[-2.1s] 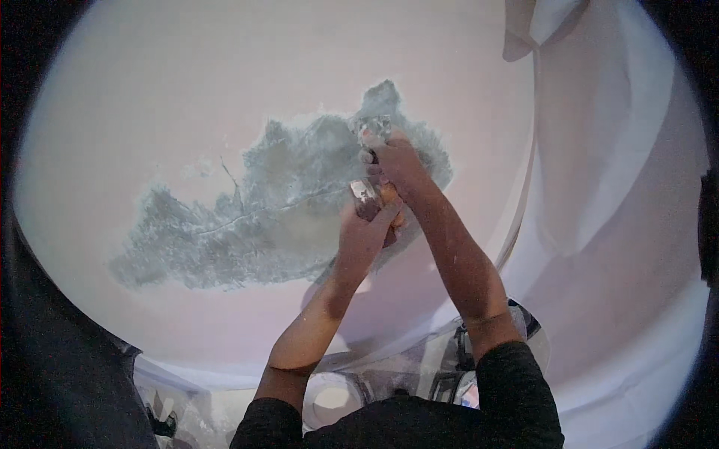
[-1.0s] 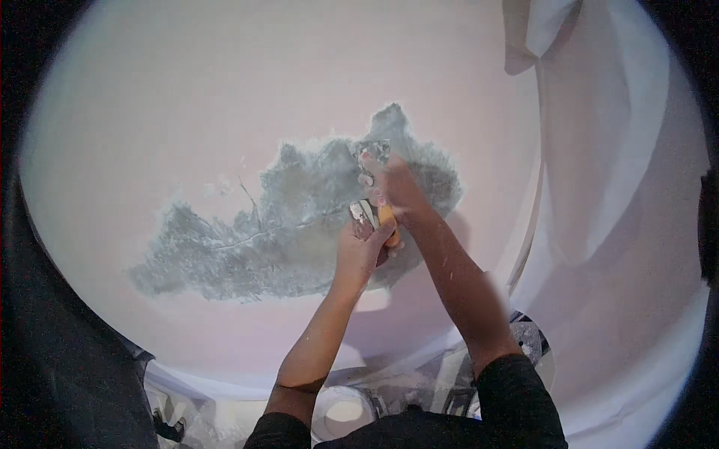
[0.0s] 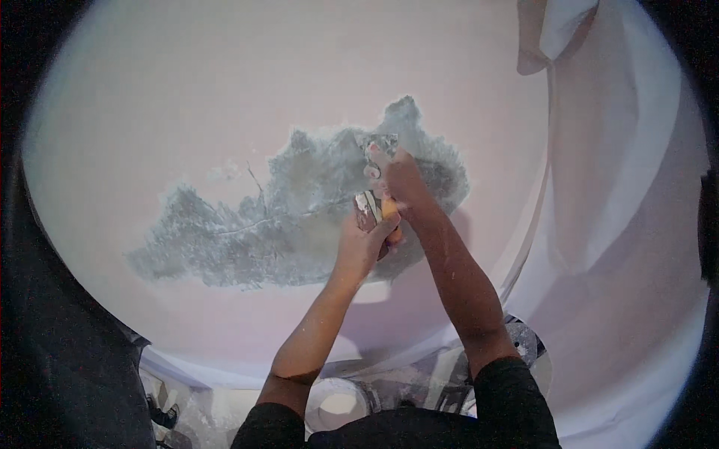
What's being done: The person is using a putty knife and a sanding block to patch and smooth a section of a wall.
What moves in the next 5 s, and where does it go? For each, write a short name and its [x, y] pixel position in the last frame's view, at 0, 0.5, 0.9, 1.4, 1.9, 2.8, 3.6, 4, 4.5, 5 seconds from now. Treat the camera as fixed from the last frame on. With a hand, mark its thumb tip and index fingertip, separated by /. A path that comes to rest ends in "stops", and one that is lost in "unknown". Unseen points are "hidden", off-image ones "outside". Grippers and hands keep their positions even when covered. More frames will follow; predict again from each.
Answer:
putty knife with orange handle: [385, 176] [378, 176] [376, 176] [377, 175] [374, 174] [367, 172] [363, 177] [355, 183] stops
folded brown sandpaper block: [368, 211] [362, 212] [360, 211] [362, 210] [357, 211] [352, 210] [346, 216] [341, 220] stops
left hand: [397, 214]/[397, 213] [388, 214]/[384, 214] [389, 212]/[382, 213] [389, 215]/[384, 211] [387, 214]/[376, 210] [380, 213]/[374, 207] [377, 219]/[368, 216] [367, 221]/[358, 213] [365, 220]/[361, 226] [364, 218]/[359, 219]
right hand: [369, 146]/[372, 152] [361, 146]/[368, 158] [361, 143]/[368, 156] [364, 143]/[367, 157] [350, 163]/[356, 153] [356, 145]/[366, 158] [359, 148]/[360, 162] [330, 165]/[342, 152] [337, 155]/[346, 157] [342, 148]/[350, 165]

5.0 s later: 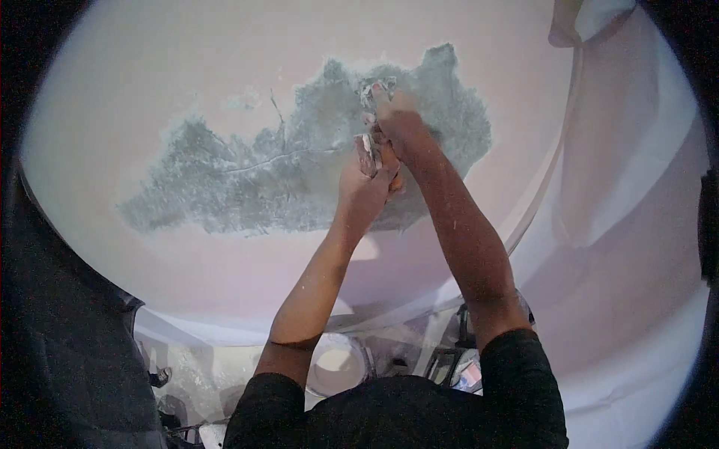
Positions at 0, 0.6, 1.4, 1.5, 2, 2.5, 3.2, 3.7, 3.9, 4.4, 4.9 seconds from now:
putty knife with orange handle: [383, 121] [381, 115] [382, 123] [380, 114] [385, 119] [382, 120] [383, 156] [382, 191] [421, 211] [403, 222] [396, 325]
folded brown sandpaper block: [368, 156] [365, 149] [365, 155] [367, 142] [369, 144] [368, 147] [369, 200] [371, 240] [393, 254] [340, 256] [306, 335]
left hand: [398, 156]/[391, 157] [393, 156]/[385, 153] [392, 159]/[384, 155] [393, 159]/[386, 155] [400, 154]/[392, 150] [395, 163]/[384, 156] [394, 205]/[385, 199] [401, 243]/[390, 240] [417, 253]/[409, 251] [354, 255]/[351, 253] [308, 354]/[311, 322]
right hand: [370, 87]/[374, 106] [355, 110]/[370, 101] [365, 105]/[371, 96] [363, 111]/[375, 101] [355, 100]/[369, 92] [371, 89]/[367, 106] [376, 137]/[373, 134] [418, 239]/[410, 229] [410, 237]/[404, 233] [413, 240]/[419, 229] [403, 346]/[398, 347]

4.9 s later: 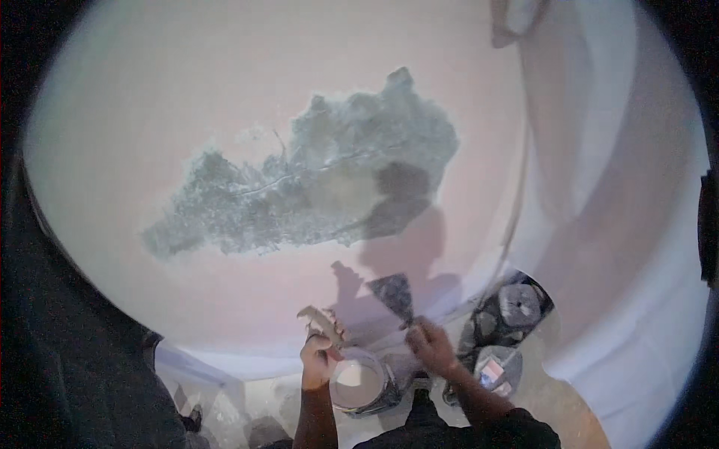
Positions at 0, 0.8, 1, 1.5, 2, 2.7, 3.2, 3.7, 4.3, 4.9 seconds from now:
putty knife with orange handle: [402, 312] [385, 389] [430, 349] [459, 188] [399, 129] [382, 134] [350, 138] [352, 137] stops
folded brown sandpaper block: [321, 327] [338, 375] [300, 337] [397, 218] [374, 203] [339, 245] [286, 296] [275, 309] [283, 307] [266, 318]
left hand: [325, 344]/[324, 314] [352, 375]/[347, 368] [314, 332]/[309, 332] [414, 220]/[405, 218] [393, 201]/[381, 201] [358, 243]/[347, 243] [307, 293]/[298, 292] [295, 308]/[286, 306] [305, 305]/[295, 305] [285, 313]/[277, 315]
right hand: [411, 329]/[407, 334] [393, 406]/[396, 406] [443, 358]/[437, 366] [462, 203]/[469, 187] [403, 150]/[399, 126] [383, 158]/[381, 130] [349, 158]/[353, 137] [352, 148]/[354, 131] [361, 150]/[361, 132] [356, 145]/[357, 125]

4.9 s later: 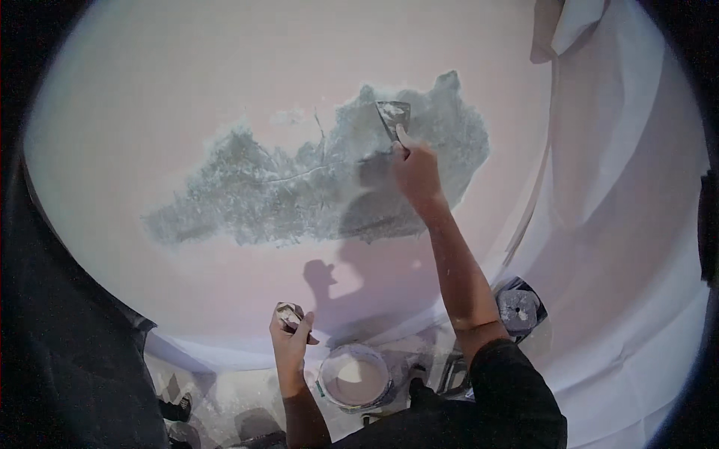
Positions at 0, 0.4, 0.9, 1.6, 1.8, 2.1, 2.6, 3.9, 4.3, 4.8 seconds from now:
putty knife with orange handle: [400, 134] [400, 132] [401, 240] [422, 380] [422, 373] [328, 333] [248, 221] [224, 179] [234, 186] [230, 180]
folded brown sandpaper block: [290, 318] [291, 321] [302, 360] [386, 377] [387, 372] [282, 323] [169, 252] [209, 207] [194, 219] [195, 222]
left hand: [311, 313]/[302, 315] [311, 317]/[301, 319] [312, 353]/[310, 356] [396, 375]/[388, 373] [396, 369]/[387, 371] [288, 325]/[286, 327] [169, 253]/[171, 249] [210, 217]/[205, 184] [198, 228]/[186, 196] [197, 227]/[185, 192]
right hand: [399, 143]/[401, 122] [399, 144]/[398, 126] [398, 255]/[404, 259] [433, 384]/[432, 381] [433, 379]/[438, 375] [345, 344]/[351, 338] [256, 240]/[267, 237] [225, 193]/[226, 167] [242, 206]/[236, 168] [232, 192]/[232, 166]

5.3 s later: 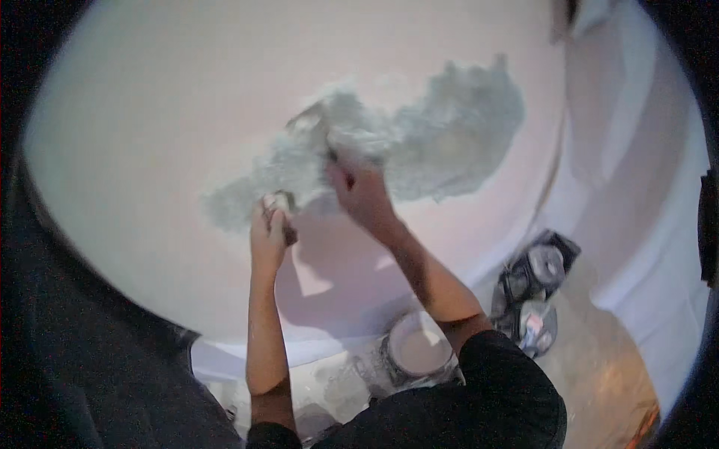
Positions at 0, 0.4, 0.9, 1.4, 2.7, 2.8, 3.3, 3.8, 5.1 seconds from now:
putty knife with orange handle: [326, 148] [507, 233] [581, 220] [551, 136] [497, 100] [498, 97] [498, 100] [501, 101] [503, 104]
folded brown sandpaper block: [281, 211] [414, 250] [485, 223] [458, 184] [503, 134] [503, 130] [503, 133] [506, 132] [502, 127]
left hand: [283, 210]/[275, 200] [427, 245]/[418, 238] [490, 227]/[488, 222] [465, 187]/[459, 184] [514, 132]/[510, 131] [514, 128]/[510, 127] [514, 129]/[512, 131] [516, 128]/[513, 130] [512, 123]/[507, 122]
right hand: [339, 173]/[338, 174] [507, 248]/[507, 244] [579, 230]/[578, 226] [550, 145]/[548, 131] [491, 85]/[489, 88] [493, 84]/[490, 88] [491, 84]/[488, 88] [492, 85]/[490, 90] [489, 79]/[487, 86]

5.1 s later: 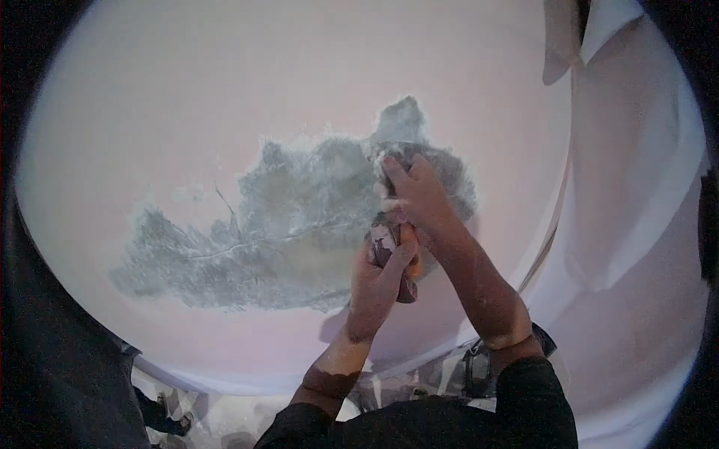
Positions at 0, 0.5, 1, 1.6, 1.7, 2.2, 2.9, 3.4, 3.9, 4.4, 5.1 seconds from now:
putty knife with orange handle: [402, 200] [387, 192] [380, 192] [383, 197] [381, 191] [384, 191] [378, 189] [378, 179] [404, 308] [397, 415] [401, 230]
folded brown sandpaper block: [385, 247] [369, 237] [364, 236] [365, 238] [364, 232] [365, 232] [354, 229] [358, 218] [385, 343] [372, 443] [330, 405]
left hand: [406, 240]/[403, 234] [391, 228]/[388, 234] [385, 227]/[386, 243] [386, 230]/[386, 243] [387, 228]/[386, 238] [389, 224]/[390, 240] [384, 227]/[383, 237] [381, 210]/[383, 219] [407, 342]/[403, 342] [392, 444]/[391, 443] [350, 408]/[347, 400]
right hand: [380, 155]/[383, 164] [371, 156]/[372, 162] [364, 157]/[370, 164] [367, 152]/[372, 161] [367, 153]/[372, 161] [371, 155]/[375, 165] [366, 152]/[370, 159] [362, 140]/[362, 158] [393, 276]/[393, 277] [393, 421]/[385, 412] [390, 219]/[396, 235]

